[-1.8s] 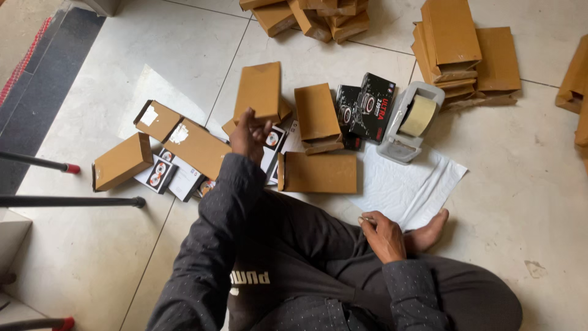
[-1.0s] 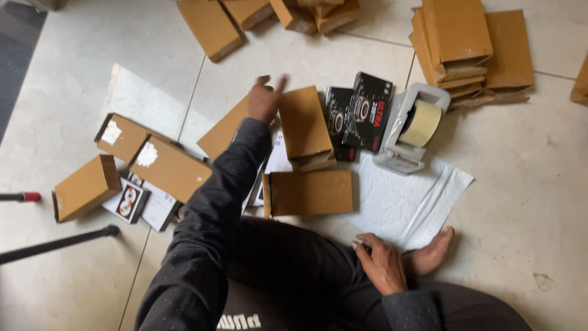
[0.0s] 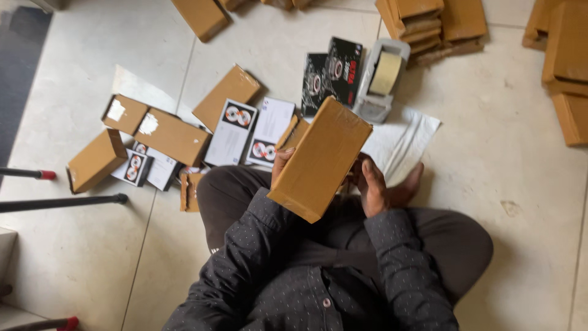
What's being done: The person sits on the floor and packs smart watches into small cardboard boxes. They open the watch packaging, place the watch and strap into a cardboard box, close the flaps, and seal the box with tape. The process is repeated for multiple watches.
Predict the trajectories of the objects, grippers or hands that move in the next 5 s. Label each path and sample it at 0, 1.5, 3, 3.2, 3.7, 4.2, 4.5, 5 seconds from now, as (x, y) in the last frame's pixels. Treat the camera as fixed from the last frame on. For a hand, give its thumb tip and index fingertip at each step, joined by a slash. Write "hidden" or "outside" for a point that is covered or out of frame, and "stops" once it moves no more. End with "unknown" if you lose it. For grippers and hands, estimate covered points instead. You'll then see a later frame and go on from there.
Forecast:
brown cardboard box with end flap: (321, 159) (336, 254) (242, 209) (250, 215) (252, 217) (253, 213) (252, 214) (276, 162)
brown cardboard box with torn end: (292, 135) (292, 135) (292, 135) (323, 166) (315, 142) (217, 156) stops
white watch box tray: (271, 131) (271, 131) (271, 131) (271, 131) (271, 131) (271, 131) (277, 142) (371, 132)
left hand: (292, 152)/(318, 148) (326, 203)/(324, 191) (200, 172)/(205, 170) (212, 178)/(216, 174) (207, 183)/(216, 177) (209, 184)/(219, 178) (210, 184)/(217, 178) (231, 131)/(240, 132)
right hand: (369, 164)/(350, 153) (359, 231)/(369, 209) (371, 175)/(368, 172) (344, 189)/(364, 166) (322, 179)/(345, 134) (286, 153)/(322, 146) (286, 162)/(308, 154) (403, 152)/(399, 141)

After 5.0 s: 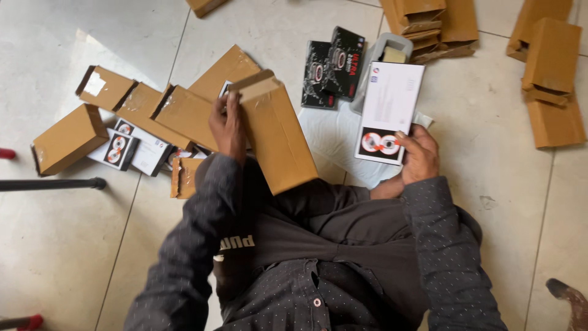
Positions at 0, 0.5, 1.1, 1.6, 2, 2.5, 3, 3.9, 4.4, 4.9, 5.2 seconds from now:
brown cardboard box with end flap: (277, 135) (289, 130) stops
white watch box tray: (390, 112) (422, 137) (379, 116) (371, 116) (368, 123) (367, 140) (369, 111) (291, 95) (304, 99) (321, 102) (320, 101)
black ULTRA watch box lid: hidden (399, 137) (361, 117) (359, 111) (360, 120) (359, 115) (331, 110) (292, 81) stops
smart watch body: hidden hidden hidden hidden hidden hidden (340, 179) (335, 182) (378, 136) (386, 133) (387, 132)
orange ribbed strap: hidden hidden hidden hidden hidden hidden (367, 140) (336, 135) (319, 133) (331, 141) (331, 141)
left hand: (231, 97)/(237, 99) (261, 91)/(252, 89) (350, 142)/(353, 144) (353, 150)/(349, 151) (358, 163)/(349, 166) (365, 172)/(352, 154) (346, 143)/(318, 125) (285, 112)/(294, 119) (314, 115)/(318, 126) (331, 123)/(330, 131) (331, 123)/(331, 132)
right hand: (399, 138)/(396, 127) (410, 147)/(402, 145) (381, 151)/(373, 148) (351, 170)/(384, 150) (360, 166)/(376, 150) (360, 162)/(356, 170) (380, 148)/(382, 146) (334, 198)/(338, 178) (402, 140)/(383, 133) (414, 137)/(390, 131) (414, 136)/(391, 127)

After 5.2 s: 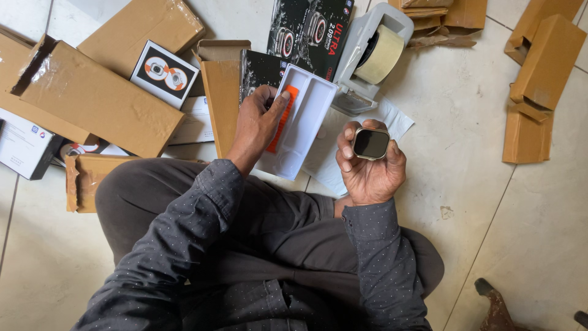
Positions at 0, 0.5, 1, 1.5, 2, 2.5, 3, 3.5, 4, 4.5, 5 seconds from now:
white watch box tray: (299, 121) (301, 131) (330, 146) (320, 102) (304, 104) (289, 86) (286, 84) (296, 90) (319, 153) (315, 149) (321, 149)
smart watch body: (371, 143) (351, 127) (305, 135) (294, 148) (284, 159) (349, 158) (362, 142) (377, 143) (387, 146) (361, 158) (369, 162)
orange ribbed strap: (283, 119) (286, 129) (311, 169) (303, 115) (291, 115) (279, 101) (292, 102) (303, 100) (325, 165) (318, 165) (322, 164)
left hand: (286, 94)/(283, 103) (292, 98)/(286, 113) (306, 119)/(308, 135) (275, 106)/(298, 108) (264, 103)/(279, 104) (264, 102)/(284, 102) (293, 98)/(282, 77) (291, 103)/(278, 76) (320, 146)/(311, 136) (320, 140)/(308, 134) (322, 140)/(310, 136)
right hand: (396, 144)/(368, 124) (399, 125)/(351, 104) (317, 143)/(308, 120) (263, 183)/(262, 154) (289, 167)/(287, 139) (376, 129)/(360, 141) (392, 133)/(361, 123) (398, 128)/(363, 113) (402, 134)/(379, 132) (381, 132)/(346, 118) (413, 140)/(364, 152)

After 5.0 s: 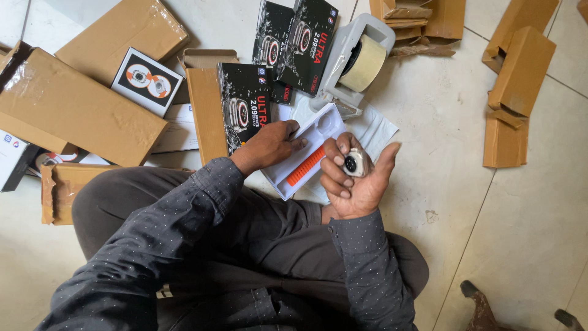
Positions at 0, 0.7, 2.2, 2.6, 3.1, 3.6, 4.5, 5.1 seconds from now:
white watch box tray: (305, 152) (307, 151) (326, 170) (329, 155) (336, 159) (313, 116) (245, 62) (259, 64)
smart watch body: (355, 163) (345, 149) (344, 135) (335, 117) (341, 120) (311, 72) (215, 19) (238, 18)
orange strap with buckle: (294, 132) (294, 132) (294, 132) (294, 132) (294, 132) (297, 137) (303, 146) (321, 121)
orange ribbed strap: (306, 166) (309, 167) (335, 187) (338, 164) (345, 167) (324, 127) (259, 58) (273, 71)
left hand: (306, 142)/(294, 139) (306, 141)/(296, 138) (324, 169)/(319, 157) (321, 155)/(319, 141) (326, 159)/(327, 144) (301, 119)/(299, 104) (231, 66)/(233, 58) (246, 76)/(247, 66)
right hand: (395, 143)/(349, 153) (376, 130)/(332, 126) (359, 126)/(360, 125) (349, 134)/(359, 134) (359, 132)/(379, 133) (366, 127)/(358, 120) (300, 157)/(314, 147) (325, 128)/(327, 122)

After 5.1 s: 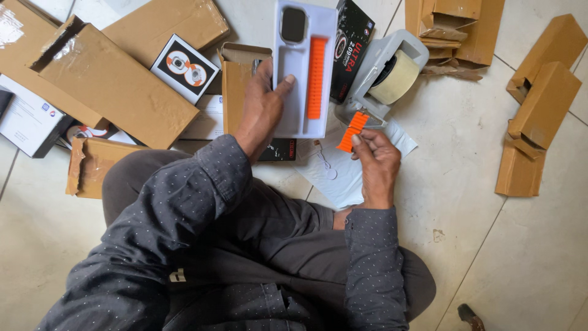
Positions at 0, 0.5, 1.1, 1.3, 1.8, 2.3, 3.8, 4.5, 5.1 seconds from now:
white watch box tray: (304, 70) (338, 122) (338, 122) (313, 78) (287, 62) (312, 85) (317, 91) (300, 64) (298, 67)
smart watch body: (293, 25) (338, 84) (339, 86) (301, 35) (304, 40) (307, 44) (299, 50) (279, 21) (281, 23)
orange strap with buckle: (353, 131) (354, 134) (347, 132) (326, 78) (300, 59) (325, 91) (328, 91) (313, 64) (311, 70)
orange ribbed strap: (316, 78) (345, 127) (337, 158) (322, 114) (308, 93) (322, 124) (335, 125) (321, 100) (317, 105)
white charging cable: (326, 165) (326, 165) (326, 165) (326, 165) (322, 154) (359, 136) (304, 95) (288, 61) (282, 61)
white paper leaflet with QR codes: (314, 165) (314, 165) (314, 165) (314, 165) (314, 165) hidden hidden (311, 146) (323, 146)
left hand: (290, 79)/(292, 70) (325, 124)/(326, 121) (326, 123)/(327, 118) (298, 86)/(299, 78) (275, 61)/(272, 54) (301, 90)/(301, 88) (307, 94)/(305, 98) (290, 64)/(289, 71) (288, 64)/(290, 72)
right hand: (353, 139)/(356, 133) (354, 142)/(360, 139) (353, 141)/(358, 154) (343, 151)/(351, 152) (322, 166)/(334, 157) (365, 140)/(361, 140) (358, 140)/(362, 131) (316, 151)/(323, 136) (332, 153)/(334, 143)

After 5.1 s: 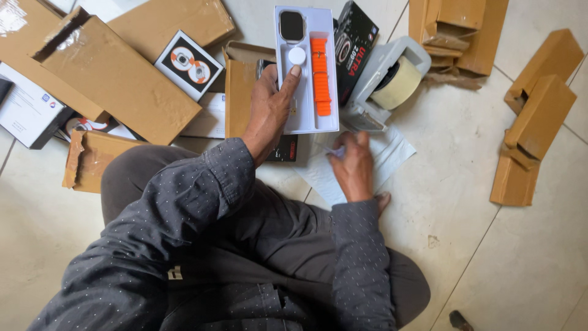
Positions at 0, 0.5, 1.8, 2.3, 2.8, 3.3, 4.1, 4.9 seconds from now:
white watch box tray: (307, 70) (343, 101) (356, 130) (355, 135) (357, 143) (353, 160) (382, 154) (374, 161)
black ULTRA watch box lid: (284, 147) (284, 147) (284, 147) (284, 147) (284, 147) (284, 147) (279, 63) (408, 147)
smart watch body: (292, 26) (347, 59) (370, 93) (364, 92) (381, 111) (386, 134) (420, 143) hidden
orange strap with buckle: (321, 74) (366, 82) (364, 139) (364, 147) (357, 157) (351, 175) (372, 170) (366, 164)
orange ribbed strap: (323, 109) hidden (347, 162) (351, 173) (334, 174) (325, 186) (349, 174) (342, 168)
white charging cable: (296, 64) hidden (346, 132) (327, 177) hidden hidden hidden hidden
white paper leaflet with QR codes: (329, 150) (353, 127) (381, 155) (348, 139) (351, 148) (357, 165) (384, 166) hidden
left hand: (297, 67)/(298, 75) (330, 97)/(329, 108) (347, 127)/(340, 127) (348, 134)/(344, 130) (349, 173)/(346, 115) (347, 187)/(349, 128) (301, 107)/(282, 42) (412, 190)/(438, 130)
right hand: (336, 157)/(338, 147) (356, 144)/(355, 139) (383, 152)/(415, 128) (405, 141)/(429, 128) (366, 148)/(357, 131) (360, 170)/(350, 152) (394, 170)/(380, 153) (388, 167)/(372, 148)

